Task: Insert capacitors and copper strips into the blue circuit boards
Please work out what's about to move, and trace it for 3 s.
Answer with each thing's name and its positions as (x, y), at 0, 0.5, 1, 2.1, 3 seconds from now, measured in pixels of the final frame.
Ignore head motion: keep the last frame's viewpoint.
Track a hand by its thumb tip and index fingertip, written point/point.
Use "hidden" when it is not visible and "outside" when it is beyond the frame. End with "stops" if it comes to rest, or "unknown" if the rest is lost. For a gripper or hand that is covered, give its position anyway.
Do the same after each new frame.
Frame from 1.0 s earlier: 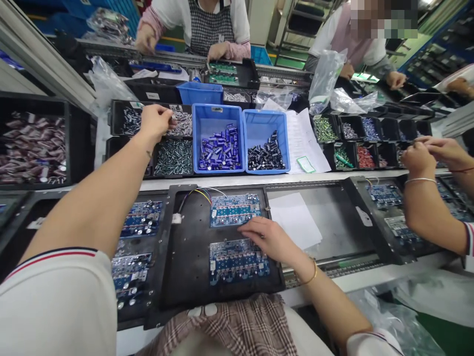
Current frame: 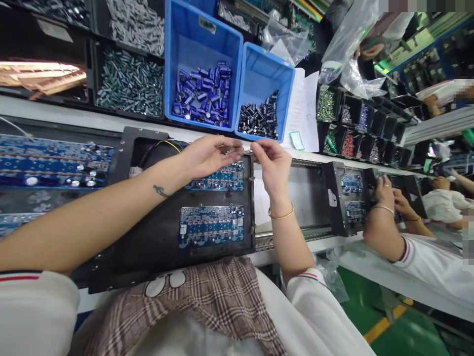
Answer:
small grey capacitor: (247, 147) (243, 148) (243, 157) (241, 166) (241, 169)
left hand: (236, 146)/(241, 143) (240, 148)/(244, 150) (243, 161)/(245, 157) (233, 149)/(234, 145) (236, 156)/(237, 155)
right hand: (250, 146)/(249, 146) (247, 150)/(244, 145) (247, 162)/(249, 155) (243, 168)/(243, 170) (241, 169)/(242, 171)

